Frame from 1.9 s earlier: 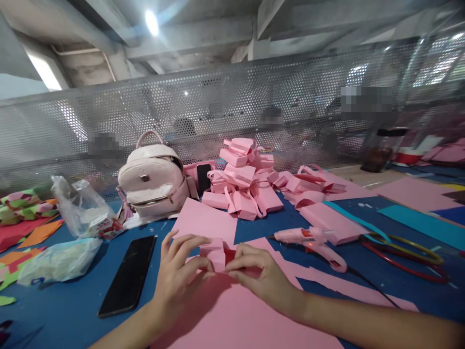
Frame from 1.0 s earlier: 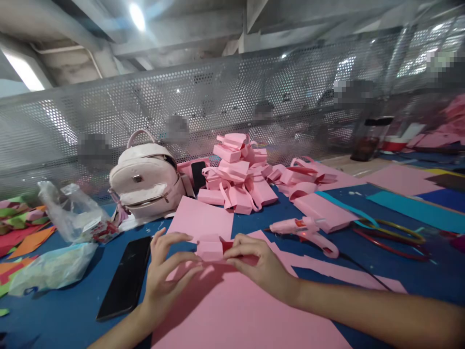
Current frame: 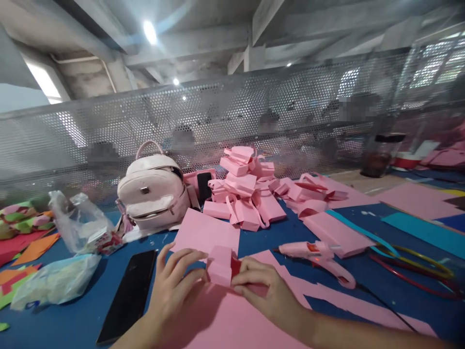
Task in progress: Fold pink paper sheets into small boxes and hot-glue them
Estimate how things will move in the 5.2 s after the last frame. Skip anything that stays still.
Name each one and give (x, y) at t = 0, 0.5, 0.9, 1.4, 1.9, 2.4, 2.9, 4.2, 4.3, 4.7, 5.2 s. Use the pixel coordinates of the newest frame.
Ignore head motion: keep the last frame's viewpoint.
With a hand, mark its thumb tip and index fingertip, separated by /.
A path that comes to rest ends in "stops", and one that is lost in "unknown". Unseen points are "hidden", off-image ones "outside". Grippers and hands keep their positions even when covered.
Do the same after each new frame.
folded pink paper box: (225, 267) (224, 267) (224, 269) (223, 268) (223, 270) (224, 270) (224, 268) (224, 269) (224, 269) (225, 268) (229, 255)
left hand: (199, 269)/(206, 279) (203, 273)/(210, 281) (200, 271)/(208, 283) (206, 277)/(209, 285) (205, 279)/(211, 289) (208, 277)/(211, 286) (210, 281)/(212, 288) (216, 283)/(220, 290) (218, 282)/(222, 290) (216, 284)/(220, 293) (234, 289)/(234, 299)
right hand: (232, 285)/(228, 290) (232, 286)/(228, 290) (231, 287)/(226, 292) (231, 285)/(228, 291) (233, 289)/(228, 296) (232, 290)/(226, 295) (233, 287)/(226, 290) (232, 289)/(225, 294) (232, 290)/(225, 293) (231, 287)/(225, 290) (238, 263)/(233, 268)

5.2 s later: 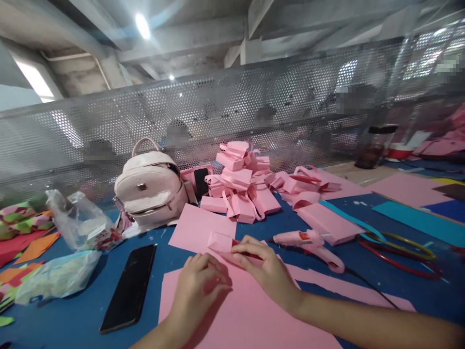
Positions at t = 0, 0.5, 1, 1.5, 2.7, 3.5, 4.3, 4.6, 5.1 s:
folded pink paper box: (225, 244) (225, 246) (226, 246) (225, 248) (222, 250) (221, 250) (221, 251) (221, 251) (218, 254)
left hand: (229, 276)/(230, 285) (222, 278)/(231, 283) (250, 321)/(256, 321) (252, 325)/(259, 332) (246, 310)/(255, 318) (253, 312)/(254, 331) (247, 316)/(258, 326) (243, 317)/(253, 330) (176, 330)/(175, 340)
right hand: (233, 252)/(229, 257) (233, 253)/(229, 259) (235, 254)/(230, 256) (235, 256)/(229, 258) (232, 259)/(227, 262) (232, 260)/(226, 262) (232, 261)/(226, 264) stops

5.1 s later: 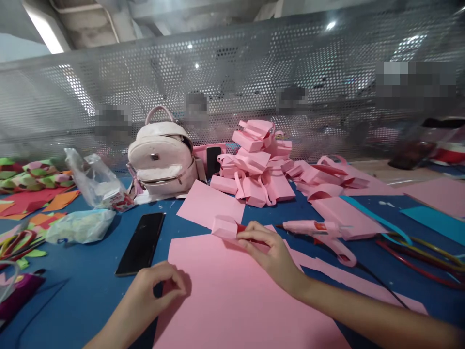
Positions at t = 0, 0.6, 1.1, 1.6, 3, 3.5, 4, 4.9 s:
folded pink paper box: (229, 230) (228, 230) (228, 230) (231, 230) (231, 230) (230, 231) (226, 240) (227, 242)
left hand: (183, 287)/(182, 294) (196, 268)/(200, 269) (233, 288)/(237, 297) (254, 285)/(260, 294) (165, 307)/(161, 316) unknown
right hand: (241, 239)/(234, 242) (239, 240)/(232, 243) (240, 241)/(233, 243) (243, 240)/(235, 241) (241, 240)/(235, 242) (240, 240)/(235, 244) (238, 253)/(231, 258) (238, 247)/(237, 251)

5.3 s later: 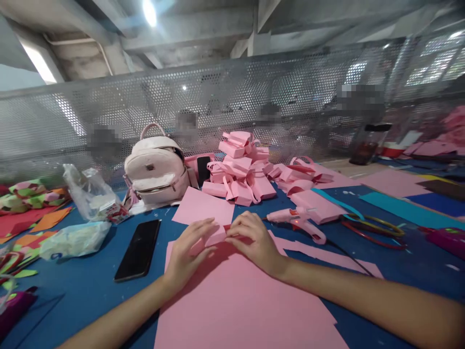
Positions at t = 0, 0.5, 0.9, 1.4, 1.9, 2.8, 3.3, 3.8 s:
folded pink paper box: (219, 236) (220, 226) (229, 252) (231, 239) (213, 221) (218, 217) (210, 213) (210, 224)
left hand: (215, 245)/(217, 225) (204, 235)/(210, 224) (201, 238)/(206, 231) (215, 245)/(217, 232) (194, 225)/(194, 210) (193, 226)/(197, 234) (194, 227)/(191, 215) (193, 235)/(196, 219)
right hand: (225, 236)/(227, 240) (219, 225)/(222, 231) (216, 215)/(211, 223) (213, 218)/(208, 215) (229, 201)/(210, 197) (234, 202)/(215, 189) (240, 204)/(217, 176) (208, 229)/(208, 218)

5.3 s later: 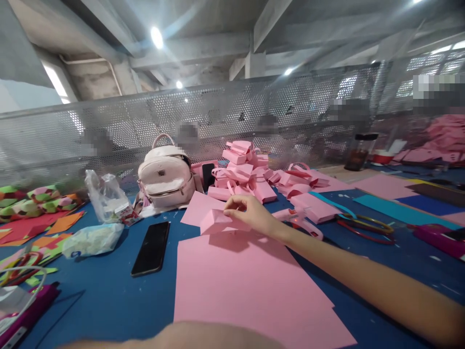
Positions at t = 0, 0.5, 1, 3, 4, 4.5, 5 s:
folded pink paper box: (220, 222) (221, 224) (222, 225) (220, 242) (221, 248) (221, 247) (221, 251)
pink hot glue gun: (296, 217) (296, 217) (296, 217) (272, 229) (245, 245) (259, 242) (246, 247)
right hand: (224, 211)/(226, 214) (224, 213)/(226, 216) (225, 214)/(226, 216) (270, 242)/(281, 247) (246, 263)/(236, 257) (254, 260)/(241, 251) (245, 267)/(230, 249)

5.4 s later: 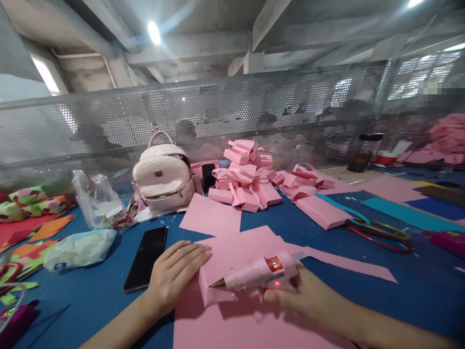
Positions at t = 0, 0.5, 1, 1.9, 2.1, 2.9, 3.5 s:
pink hot glue gun: (263, 273) (263, 273) (263, 275) (267, 274) (268, 275) (280, 272) (288, 271)
right hand: (259, 297)/(236, 266) (260, 294)/(238, 275) (259, 299)/(233, 270) (265, 299)/(238, 272) (265, 297)/(241, 276) (274, 295)/(250, 274) (282, 293)/(255, 274)

